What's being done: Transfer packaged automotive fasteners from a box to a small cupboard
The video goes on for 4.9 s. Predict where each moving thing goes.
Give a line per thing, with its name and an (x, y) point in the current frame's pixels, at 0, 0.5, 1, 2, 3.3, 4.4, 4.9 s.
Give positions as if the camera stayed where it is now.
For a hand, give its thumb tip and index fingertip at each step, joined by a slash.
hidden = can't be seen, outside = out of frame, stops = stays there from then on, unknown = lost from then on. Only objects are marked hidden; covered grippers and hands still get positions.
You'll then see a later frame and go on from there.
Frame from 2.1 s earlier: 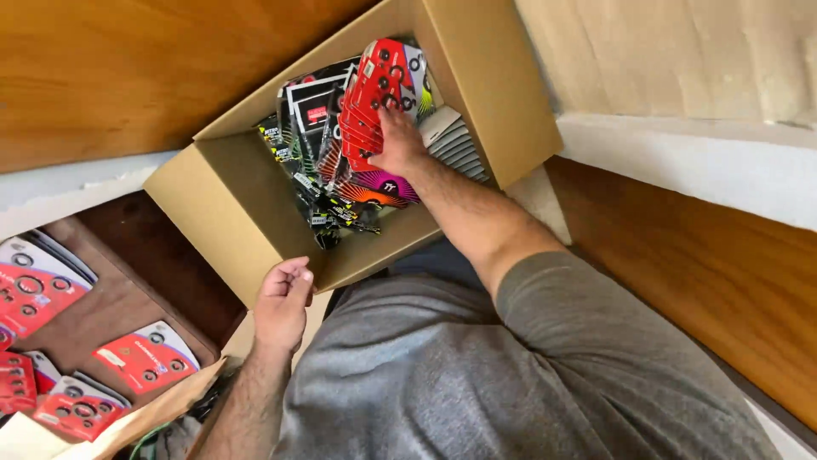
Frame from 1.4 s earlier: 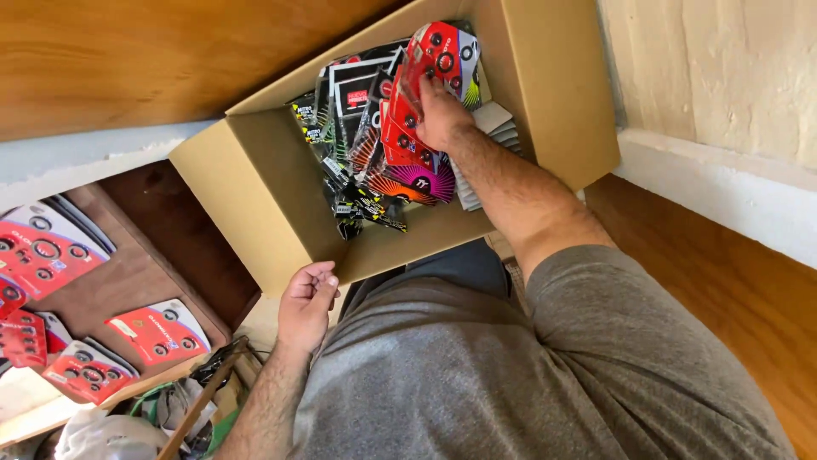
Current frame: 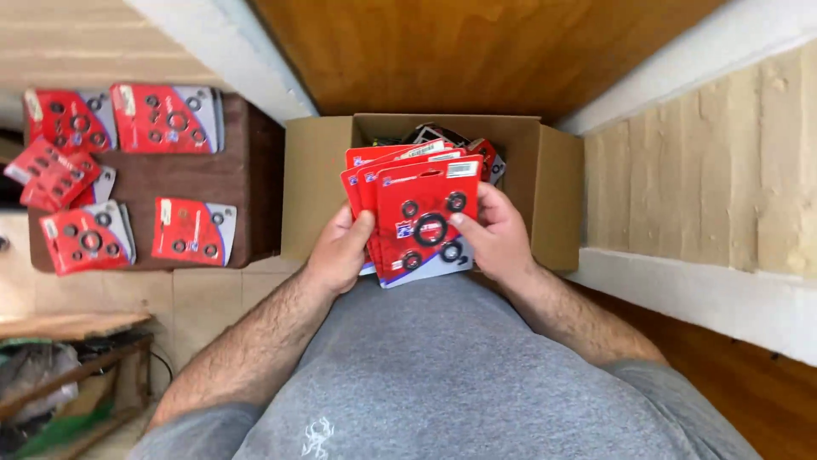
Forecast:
red five-seal blister pack: (429, 220) (527, 201) (457, 207) (444, 218) (368, 206) (365, 197) (348, 204)
red multi-seal blister pack: hidden (366, 216) (397, 189) (406, 193) (325, 189) (324, 167) (306, 185)
red multi-seal blister pack: hidden hidden (335, 223) (367, 221) (304, 209) (90, 244) (103, 208)
red seal pack with brass washer: hidden hidden (284, 161) (282, 202) (206, 229) (156, 238) (156, 238)
left hand: (373, 211)/(380, 194) (321, 216)/(318, 200) (309, 225)/(309, 211) (261, 222)/(261, 206) (195, 248)/(199, 256) (100, 273)/(89, 268) (111, 234)/(107, 238)
right hand: (452, 216)/(458, 189) (539, 197)/(548, 179) (470, 204)/(478, 185) (455, 215)/(457, 177) (375, 207)/(385, 173) (372, 204)/(382, 164) (356, 208)/(369, 172)

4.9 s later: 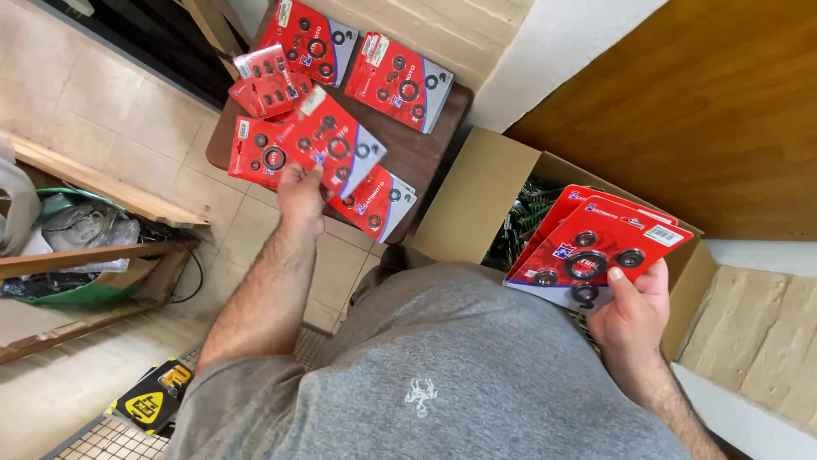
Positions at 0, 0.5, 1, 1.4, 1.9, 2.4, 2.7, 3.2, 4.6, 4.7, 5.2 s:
red five-seal blister pack: (597, 258) (596, 261) (587, 237) (698, 256) (735, 265) (657, 252) (626, 241) (604, 257) (576, 261) (559, 259) (347, 205)
red multi-seal blister pack: (555, 220) (567, 225) (518, 197) (525, 210) (490, 201) (418, 188) (383, 172) (304, 83) (312, 46) stops
red multi-seal blister pack: (331, 142) (314, 40) (314, 41) (314, 41) (314, 41) (314, 41) (314, 41) (314, 41) hidden hidden hidden
left hand: (318, 165)/(313, 168) (304, 66)/(300, 59) (457, 196)/(468, 174) (501, 211)/(518, 198) (465, 214)/(473, 198) (388, 204)/(392, 195) (353, 186)/(355, 181) (280, 105)/(282, 103) (524, 267)/(524, 260) (509, 269)/(509, 262) (327, 231)/(332, 232)
right hand: (614, 269)/(636, 241) (609, 276)/(637, 253) (604, 249)/(618, 232) (706, 271)/(714, 263) (752, 279)/(759, 270) (683, 270)/(689, 253) (653, 260)/(660, 241) (632, 273)/(641, 259) (603, 257)/(592, 244) (593, 256)/(578, 249) (397, 195)/(387, 187)

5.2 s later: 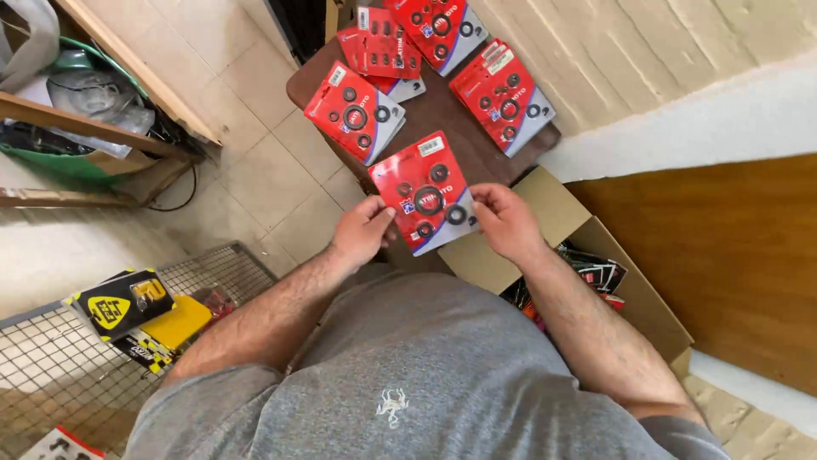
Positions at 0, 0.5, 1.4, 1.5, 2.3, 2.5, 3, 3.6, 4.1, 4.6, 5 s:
red five-seal blister pack: (425, 194) (352, 111) (350, 103) stops
red seal pack with brass washer: hidden hidden (591, 317) (591, 317) (619, 321) (644, 335) (671, 302) (606, 248) (439, 179) (441, 176) (442, 172)
red seal pack with brass washer: hidden hidden hidden hidden hidden hidden (664, 254) (501, 211) (334, 139) (414, 175) (509, 154)
red seal pack with brass washer: hidden hidden hidden hidden hidden hidden (649, 236) (457, 142) (263, 104) (352, 138) (376, 157)
left hand: (392, 210)/(396, 213) (336, 140)/(336, 146) (498, 266)/(500, 262) (511, 282)/(513, 278) (543, 308)/(545, 301) (589, 346)/(608, 318) (633, 317)/(650, 285) (482, 212)/(480, 181) (309, 149)/(296, 127) (386, 175)/(381, 155) (358, 167)/(357, 153)
right hand: (475, 204)/(469, 192) (393, 125)/(389, 98) (548, 363)/(555, 358) (555, 355)/(566, 351) (597, 329)/(604, 328) (625, 334)/(629, 333) (660, 379)/(707, 353) (624, 283)/(629, 282) (471, 198)/(469, 191) (456, 211)/(454, 191) (530, 177)/(530, 176)

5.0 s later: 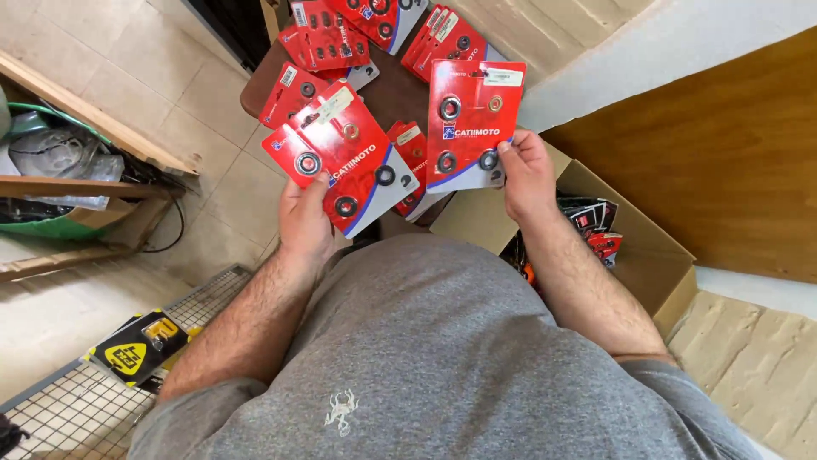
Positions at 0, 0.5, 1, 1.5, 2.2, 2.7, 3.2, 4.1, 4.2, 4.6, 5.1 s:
red seal pack with brass washer: (472, 125) (413, 166) hidden hidden hidden hidden hidden hidden hidden hidden hidden
red seal pack with brass washer: (342, 160) (339, 176) (411, 166) stops
red multi-seal blister pack: (604, 248) (604, 248) (604, 248) (604, 248) (604, 248) (605, 252) (626, 251) (469, 160) (425, 127) outside outside
left hand: (326, 175)/(322, 160) (322, 186)/(317, 178) (381, 182)/(382, 173) (377, 209)/(373, 195) (502, 242)/(506, 234) (525, 257)/(527, 255) (547, 262)/(552, 257) (449, 181)/(451, 167) (407, 149)/(410, 145) (362, 15)/(363, 19) (376, 51)/(364, 39)
right hand: (497, 143)/(497, 142) (442, 168)/(450, 159) (456, 189)/(454, 176) (447, 188)/(449, 176) (560, 292)/(565, 289) (581, 274)/(582, 260) (593, 277)/(618, 262) (521, 258)/(519, 241) (509, 250)/(506, 237) (488, 237)/(485, 230) (540, 277)/(539, 271)

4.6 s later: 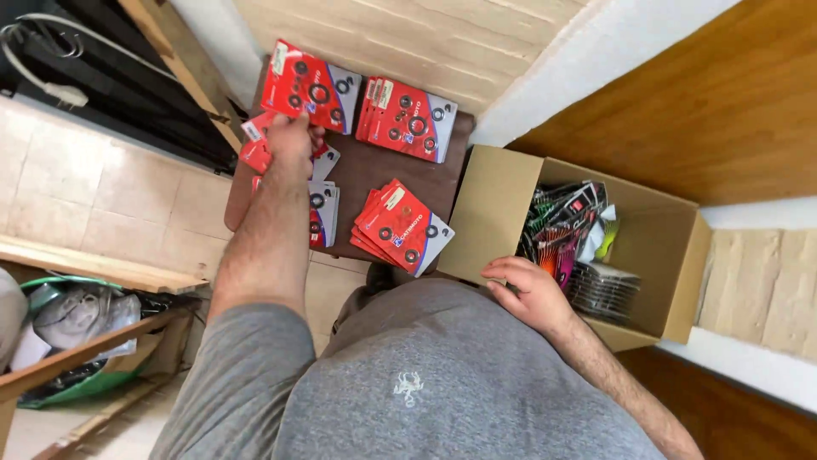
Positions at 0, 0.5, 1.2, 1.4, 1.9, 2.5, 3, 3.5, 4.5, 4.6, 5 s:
left hand: (301, 112)/(303, 114) (325, 137)/(310, 129) (559, 256)/(563, 249) (563, 262)/(567, 254) (559, 267)/(562, 261) (492, 262)/(492, 251) (320, 285)/(317, 278) (282, 297)/(282, 288) (400, 262)/(388, 253) (399, 262)/(387, 249) (384, 246)/(376, 244)
right hand: (488, 283)/(483, 276) (552, 299)/(549, 292) (612, 302)/(608, 297) (611, 291)/(612, 282) (625, 292)/(614, 281) (594, 278)/(598, 276) (476, 279)/(475, 270) (424, 240)/(433, 205) (420, 249)/(427, 228) (421, 245)/(431, 224) (419, 217)/(428, 208)

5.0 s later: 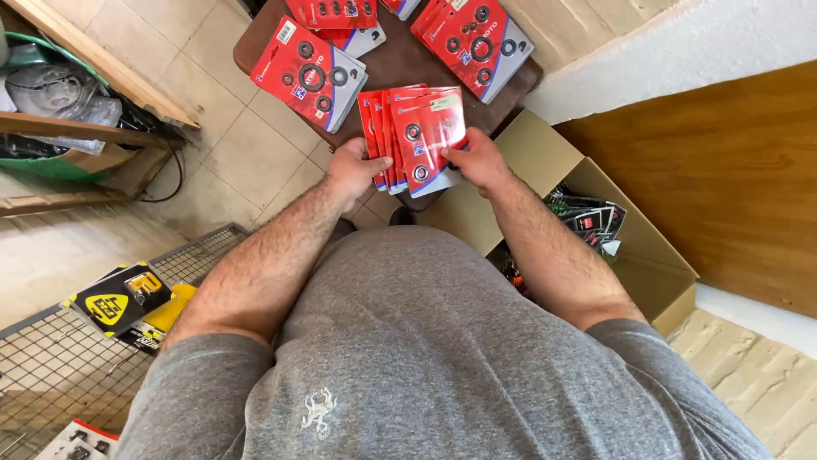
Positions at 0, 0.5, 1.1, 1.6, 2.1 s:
red seal pack with brass washer: (431, 142) (436, 143) (361, 157) (110, 171) outside
left hand: (392, 160)/(384, 154) (385, 164)/(373, 162) (316, 179)/(321, 168) (31, 247)/(54, 246) outside
right hand: (440, 150)/(453, 146) (456, 142)/(462, 134) (389, 146)/(388, 131) (170, 144)/(154, 131) (3, 201)/outside

